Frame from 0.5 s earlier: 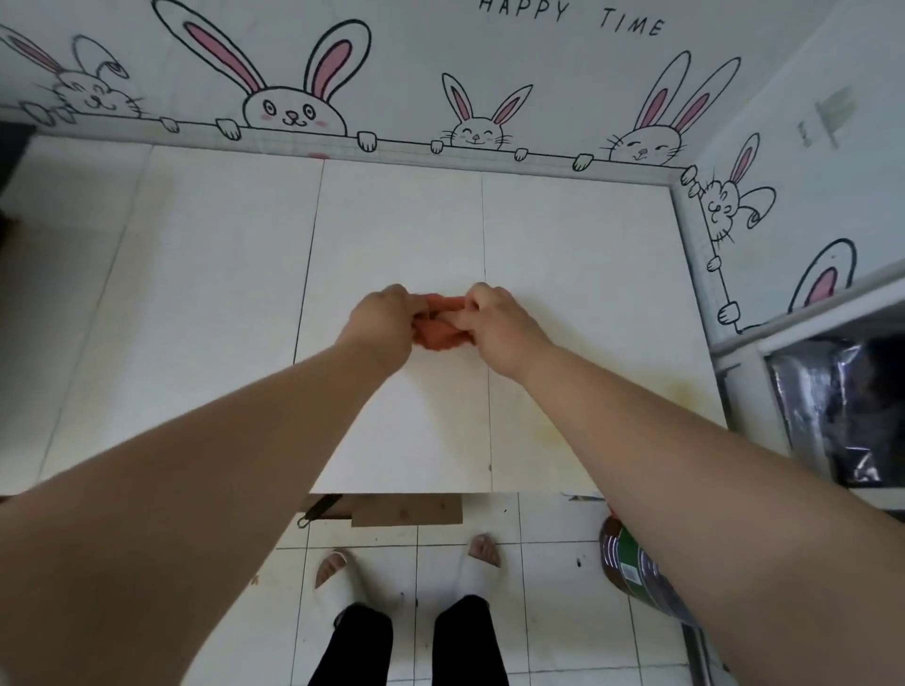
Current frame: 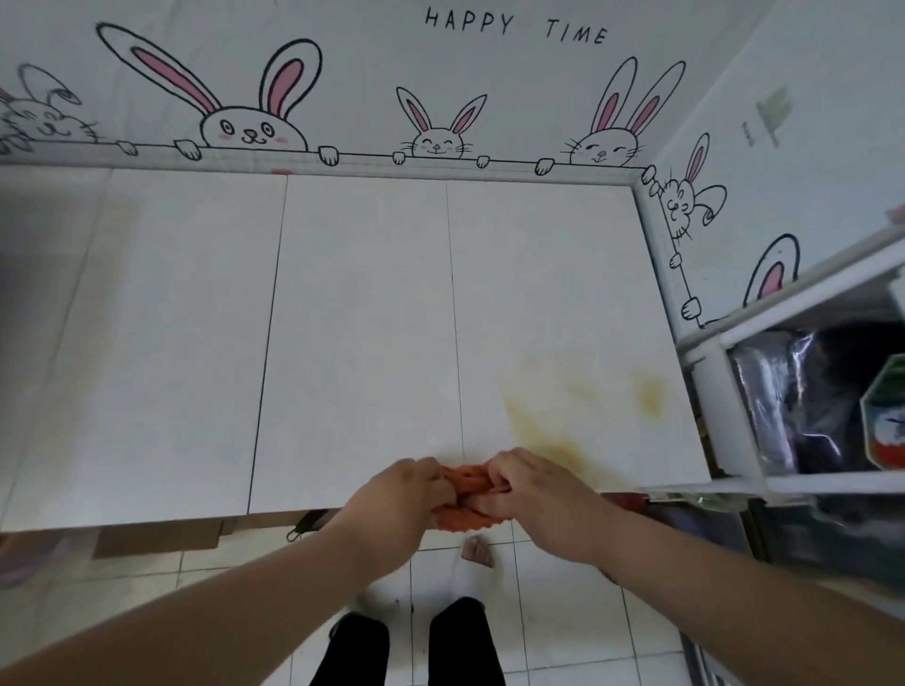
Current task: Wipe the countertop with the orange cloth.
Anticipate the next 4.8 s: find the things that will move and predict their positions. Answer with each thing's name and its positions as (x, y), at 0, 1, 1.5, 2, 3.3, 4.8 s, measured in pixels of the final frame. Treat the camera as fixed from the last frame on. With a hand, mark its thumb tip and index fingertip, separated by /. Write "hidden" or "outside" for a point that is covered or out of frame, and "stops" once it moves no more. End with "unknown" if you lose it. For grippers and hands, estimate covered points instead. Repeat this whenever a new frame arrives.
orange cloth: (467, 496) (453, 421) (459, 422) (476, 301) (585, 435) (641, 324)
left hand: (439, 520)/(449, 515) (416, 393)/(419, 388) (449, 449)/(450, 441) (445, 313)/(455, 310) (582, 450)/(598, 446) (634, 331)/(628, 328)
right hand: (493, 513)/(478, 509) (493, 385)/(472, 370) (471, 449)/(462, 445) (496, 324)/(489, 321) (621, 461)/(598, 453) (654, 328)/(644, 327)

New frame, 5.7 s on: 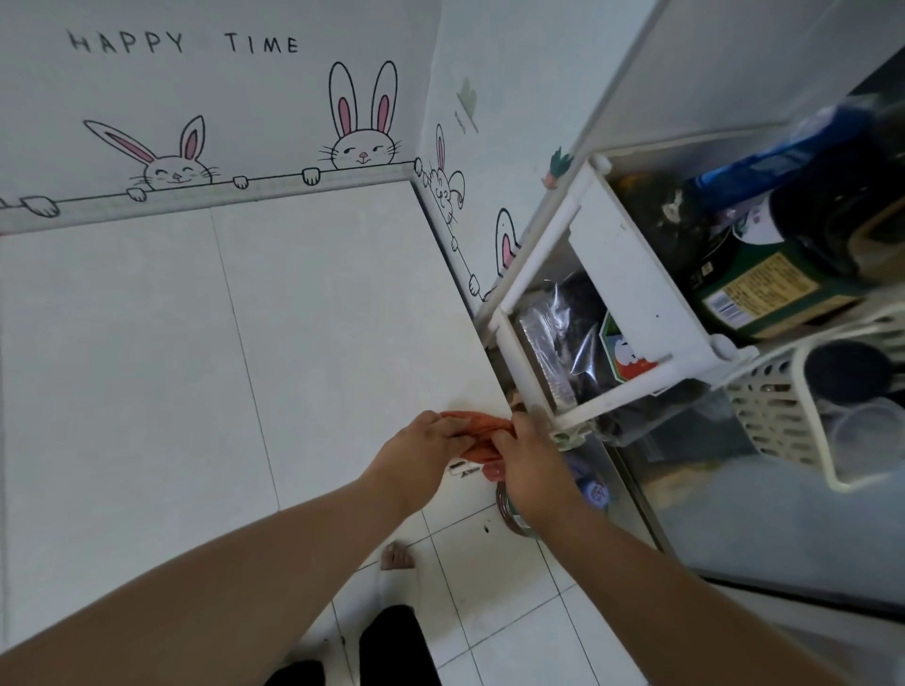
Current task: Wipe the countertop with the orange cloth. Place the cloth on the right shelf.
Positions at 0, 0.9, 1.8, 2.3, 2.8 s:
orange cloth: (478, 434) (273, 501) (356, 342) (707, 277) (651, 315)
left hand: (440, 446)/(482, 427) (243, 486)/(281, 478) (295, 330)/(286, 318) (648, 306)/(648, 278) (628, 335)/(638, 317)
right hand: (501, 457)/(495, 448) (298, 516)/(289, 513) (407, 321)/(413, 309) (805, 211)/(796, 198) (674, 260)/(678, 275)

